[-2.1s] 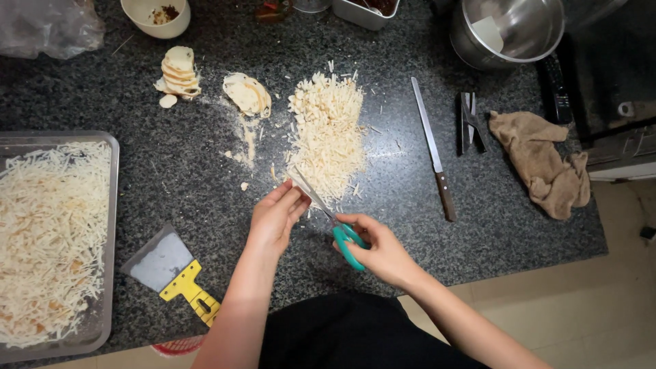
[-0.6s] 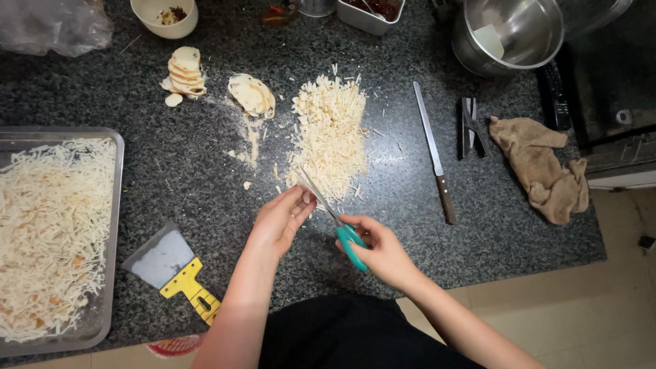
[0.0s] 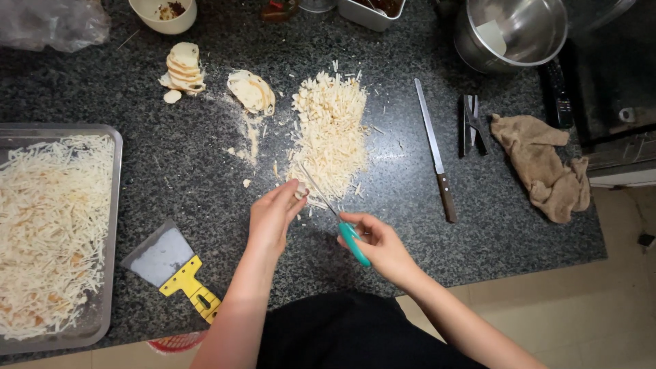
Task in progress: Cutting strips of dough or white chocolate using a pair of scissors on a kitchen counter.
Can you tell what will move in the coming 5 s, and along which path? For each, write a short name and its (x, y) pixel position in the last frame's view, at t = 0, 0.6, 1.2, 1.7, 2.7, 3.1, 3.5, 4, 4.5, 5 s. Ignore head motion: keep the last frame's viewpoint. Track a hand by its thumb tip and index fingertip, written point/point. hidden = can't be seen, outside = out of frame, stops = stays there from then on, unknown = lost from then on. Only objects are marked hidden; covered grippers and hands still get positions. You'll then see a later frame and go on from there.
thin white dough piece: (301, 191) (294, 190) (291, 180) (287, 180) stops
left hand: (294, 185)/(292, 181) (291, 192)/(288, 183) (293, 187)/(284, 176) (293, 189)/(279, 176) (294, 187)/(284, 176) (292, 189)/(285, 180) stops

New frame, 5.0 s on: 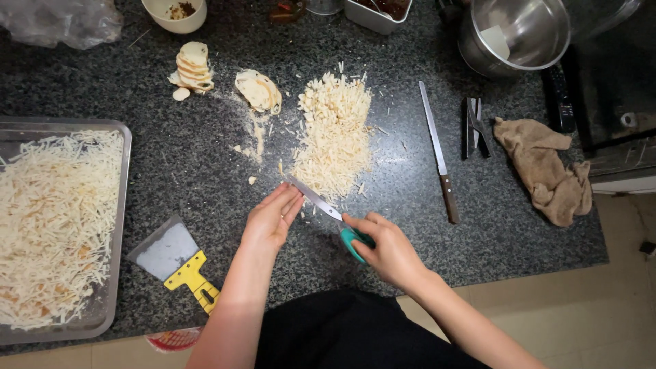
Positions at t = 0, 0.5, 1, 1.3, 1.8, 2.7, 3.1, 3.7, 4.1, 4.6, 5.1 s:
teal-handled scissors: (339, 217) (339, 217) (371, 202) (407, 172) (405, 167) (396, 159) (390, 164) (369, 192) (344, 219) (344, 225) (342, 225)
small round dough slice: (181, 93) (181, 93) (181, 93) (181, 93) (181, 93) (178, 93) (269, 163) (310, 222) (312, 200) (307, 198) (304, 193)
left hand: (294, 190)/(286, 183) (293, 193)/(286, 184) (310, 191)/(278, 169) (318, 195)/(309, 174) (253, 113)/(250, 106) (180, 100)/(173, 98) (266, 166)/(259, 166) (303, 220)/(294, 219) (302, 192)/(298, 191) (300, 195)/(292, 188) (300, 191)/(293, 188)
right hand: (355, 247)/(346, 222) (353, 245)/(343, 219) (358, 222)/(373, 194) (397, 195)/(414, 177) (393, 189)/(415, 170) (389, 186)/(408, 167) (383, 186)/(401, 166) (371, 221)/(371, 192) (354, 253)/(353, 219) (354, 255)/(349, 224) (354, 259)/(347, 228)

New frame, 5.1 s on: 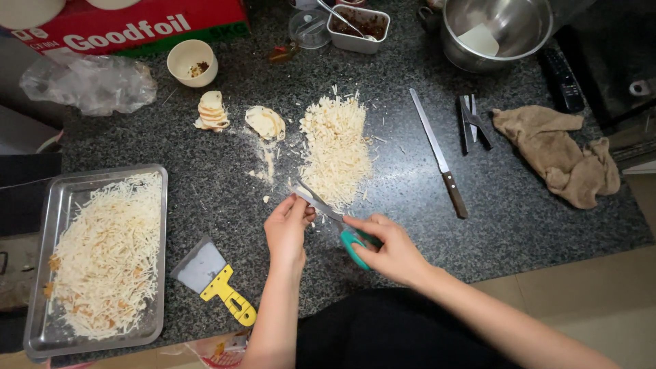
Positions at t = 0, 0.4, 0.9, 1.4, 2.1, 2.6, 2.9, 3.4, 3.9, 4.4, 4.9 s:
small round dough slice: (300, 194) (299, 191) (304, 191) (304, 193) (308, 198) (309, 200) (312, 198) (309, 202) stops

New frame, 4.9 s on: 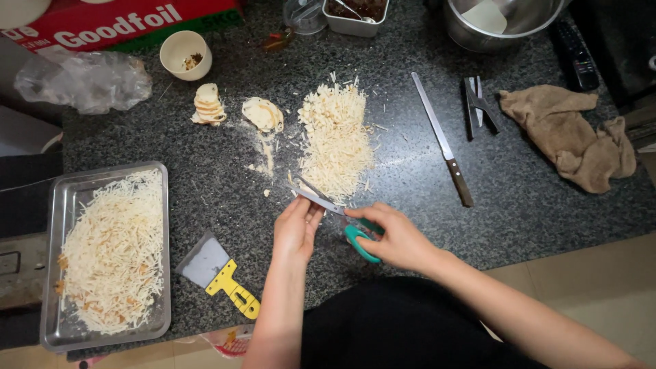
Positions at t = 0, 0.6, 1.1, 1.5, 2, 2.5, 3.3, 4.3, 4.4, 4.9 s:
teal-handled scissors: (343, 213) (345, 214) (345, 213) (343, 214) (344, 214) (343, 216) (349, 202) (392, 156) stops
stack of large oval dough slices: (262, 115) (262, 115) (262, 115) (262, 115) (262, 115) (262, 115) (262, 115) (268, 114) (269, 117) (266, 154)
left hand: (307, 193)/(310, 188) (307, 195)/(308, 192) (306, 197)/(308, 193) (306, 196)/(306, 192) (308, 196)/(307, 192) (307, 198)/(306, 195) (303, 197)/(303, 194) (272, 132)/(254, 110) (278, 136)/(264, 99) (276, 163)/(263, 146)
right hand: (358, 244)/(347, 214) (361, 241)/(347, 215) (363, 239)/(348, 215) (358, 244)/(345, 216) (358, 244)/(345, 215) (360, 243)/(346, 217) (352, 234)/(355, 197) (392, 182)/(404, 152) stops

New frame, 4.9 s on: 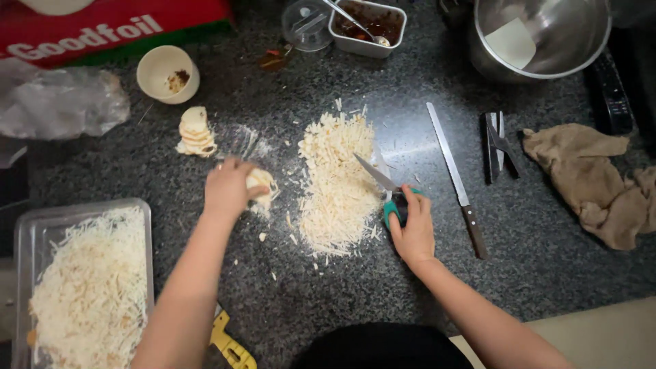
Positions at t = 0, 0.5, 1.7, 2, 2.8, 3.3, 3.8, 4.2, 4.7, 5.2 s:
teal-handled scissors: (393, 189) (401, 200) (340, 287) (344, 284) (350, 286) (351, 285) stops
stack of large oval dough slices: (258, 187) (264, 233) (262, 258) stops
oval dough slice with holes: hidden hidden (296, 267) (303, 261) (306, 258) (308, 256) (310, 256) (310, 253) stops
left hand: (268, 191)/(254, 170) (279, 251)/(247, 238) (286, 261)/(280, 242) (296, 254)/(290, 236) (300, 249)/(291, 231) (299, 247)/(291, 229) (303, 248)/(294, 230) (304, 244)/(297, 230) stops
right hand: (392, 216)/(403, 186) (395, 226)/(409, 195) (357, 321)/(342, 286) (357, 318)/(345, 283) (358, 319)/(354, 278) (357, 320)/(354, 279) (360, 314)/(355, 278) stops

